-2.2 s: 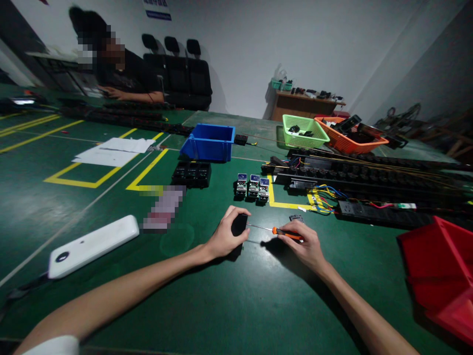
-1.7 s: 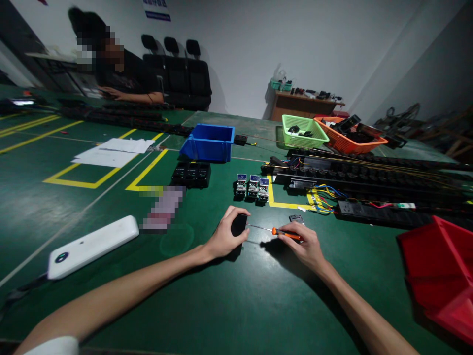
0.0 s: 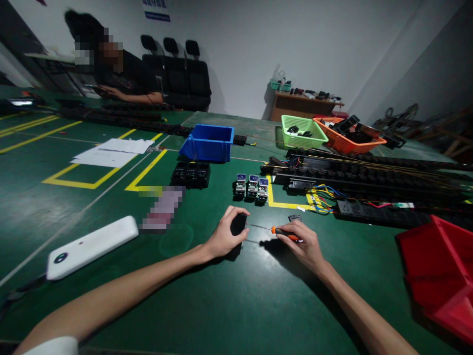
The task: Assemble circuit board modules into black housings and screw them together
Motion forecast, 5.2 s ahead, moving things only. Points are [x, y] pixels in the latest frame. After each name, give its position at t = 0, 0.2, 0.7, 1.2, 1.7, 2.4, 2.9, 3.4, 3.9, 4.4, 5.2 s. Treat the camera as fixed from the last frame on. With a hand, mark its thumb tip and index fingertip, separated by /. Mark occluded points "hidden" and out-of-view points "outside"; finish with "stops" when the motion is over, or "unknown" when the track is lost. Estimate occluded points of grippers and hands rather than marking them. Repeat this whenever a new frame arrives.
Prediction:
right hand: [280, 237]/[278, 231] [280, 237]/[277, 232] [279, 235]/[277, 235] [278, 237]/[277, 234] [278, 237]/[274, 233] [278, 236]/[277, 233] [286, 229]/[287, 223] [285, 229]/[286, 225] [285, 228]/[285, 228] [288, 232]/[292, 224] [287, 228]/[288, 228]

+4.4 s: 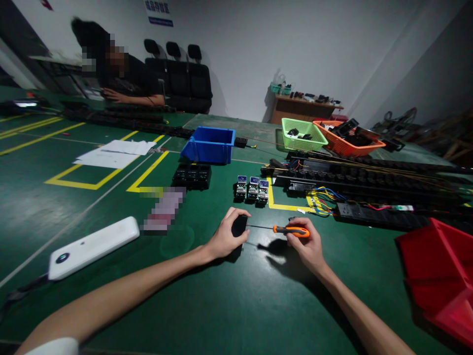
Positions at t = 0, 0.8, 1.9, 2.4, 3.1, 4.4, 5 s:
orange and black screwdriver: [284, 230] [283, 230] [282, 230] [282, 229] [283, 229] [268, 235] [268, 235]
left hand: [247, 231]/[251, 218] [247, 230]/[250, 217] [247, 230]/[249, 216] [247, 230]/[249, 216] [249, 231]/[249, 216] [247, 243]/[251, 221] [247, 243]/[248, 215]
right hand: [289, 233]/[292, 226] [288, 230]/[288, 230] [285, 232]/[285, 229] [286, 229]/[287, 229] [287, 228]/[288, 228] [274, 240]/[270, 236] [272, 239]/[268, 230]

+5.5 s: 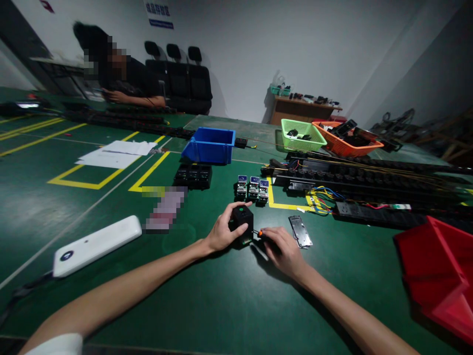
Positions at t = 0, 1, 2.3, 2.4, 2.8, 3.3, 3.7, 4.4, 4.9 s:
black plastic housing: [242, 224] [246, 228] [246, 232] [246, 232] [246, 232] [242, 229] [240, 223] [253, 222] [249, 228]
left hand: [248, 226]/[246, 205] [249, 245]/[252, 212] [251, 253]/[252, 218] [251, 253]/[252, 218] [251, 253]/[253, 219] [252, 246]/[248, 214] [249, 227]/[239, 208] [252, 231]/[249, 212] [255, 243]/[252, 211]
right hand: [267, 245]/[260, 234] [254, 239]/[253, 219] [253, 244]/[254, 224] [253, 244]/[254, 224] [254, 244]/[254, 224] [254, 244]/[253, 222] [249, 244]/[255, 221] [267, 220]/[274, 205] [262, 223]/[260, 208]

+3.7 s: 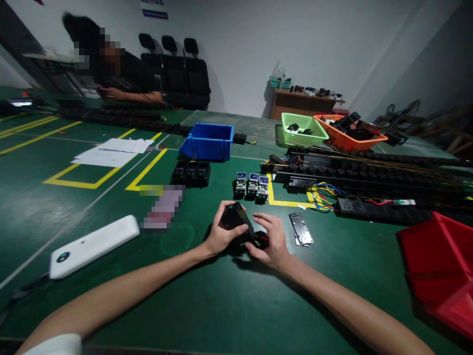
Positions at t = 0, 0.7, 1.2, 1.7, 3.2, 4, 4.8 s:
black plastic housing: [238, 222] [251, 221] [248, 227] [239, 218] stops
orange and black screwdriver: [261, 236] [261, 236] [261, 236] [262, 235] [282, 228] stops
left hand: [248, 227]/[237, 207] [251, 230]/[247, 211] [254, 243]/[251, 209] [246, 225]/[240, 201] [248, 224]/[239, 200] stops
right hand: [248, 243]/[254, 220] [266, 219]/[273, 203] [261, 222]/[259, 207] [268, 239]/[267, 234] [286, 234]/[286, 231] [290, 228]/[289, 227] [288, 233]/[287, 230]

